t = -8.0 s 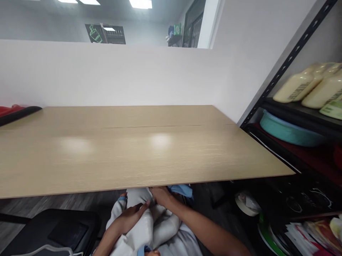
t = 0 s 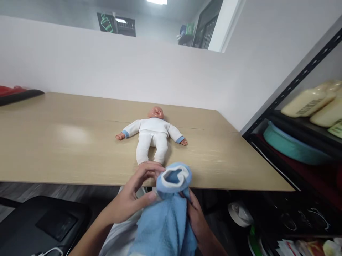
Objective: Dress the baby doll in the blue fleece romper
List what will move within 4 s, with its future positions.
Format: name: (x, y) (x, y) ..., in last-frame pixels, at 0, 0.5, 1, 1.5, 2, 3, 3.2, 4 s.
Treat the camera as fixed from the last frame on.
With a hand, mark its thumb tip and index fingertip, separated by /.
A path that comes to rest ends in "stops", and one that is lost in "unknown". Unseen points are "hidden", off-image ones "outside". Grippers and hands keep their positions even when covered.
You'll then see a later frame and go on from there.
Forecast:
blue fleece romper: (166, 217) (162, 193) (149, 206) (167, 178) (153, 191) (150, 196) (145, 202) (144, 190)
left hand: (156, 192)/(164, 171) (159, 198)/(149, 160) (129, 220)/(142, 218) (128, 187)/(134, 175) (154, 160)/(152, 152) (150, 166)/(140, 165) (154, 176)/(151, 172) (149, 175)/(147, 159)
right hand: (180, 193)/(174, 182) (172, 175)/(164, 166) (164, 194)/(161, 167) (190, 167)/(184, 163) (173, 175)/(167, 170) (172, 197)/(170, 192) (160, 193)/(153, 179) (143, 183)/(142, 175)

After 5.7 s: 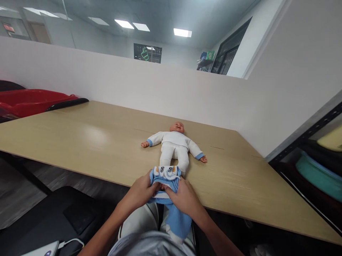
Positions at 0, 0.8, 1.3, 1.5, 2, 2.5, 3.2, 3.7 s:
blue fleece romper: (170, 196) (171, 188) (172, 177) (171, 172) (171, 162) (178, 164) (180, 168) (181, 166)
left hand: (159, 181)/(160, 182) (165, 182)/(166, 166) (162, 170)/(163, 162) (160, 164)/(157, 160) (158, 157)/(161, 152) (166, 141)/(167, 141) (185, 162)/(187, 161) (183, 157)/(186, 162)
right hand: (166, 187)/(164, 179) (174, 187)/(170, 175) (170, 173)/(167, 161) (168, 168)/(166, 158) (172, 159)/(171, 149) (185, 153)/(179, 149) (186, 170)/(184, 168) (189, 174)/(178, 158)

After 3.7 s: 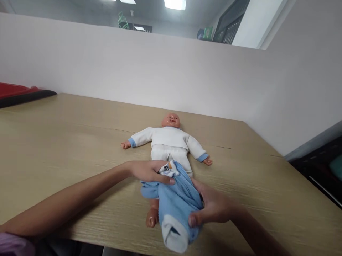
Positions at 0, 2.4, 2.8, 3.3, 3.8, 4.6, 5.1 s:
blue fleece romper: (174, 201) (189, 212) (186, 214) (185, 205) (184, 200) (183, 191) (178, 192)
right hand: (190, 226)/(171, 180) (195, 215)/(201, 209) (192, 218)/(198, 212) (194, 215)/(195, 204) (189, 206)/(187, 200) (188, 189)/(187, 192) (193, 193)/(189, 183)

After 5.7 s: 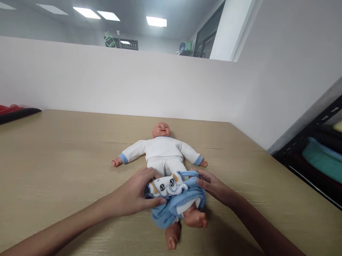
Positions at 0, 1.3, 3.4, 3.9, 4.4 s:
blue fleece romper: (175, 196) (165, 171) (172, 171) (171, 175) (170, 176)
left hand: (167, 203)/(164, 185) (154, 157)/(154, 152) (148, 160)/(147, 161) (147, 157)/(148, 157) (147, 158)/(145, 156)
right hand: (194, 181)/(186, 178) (172, 152)/(173, 151) unknown

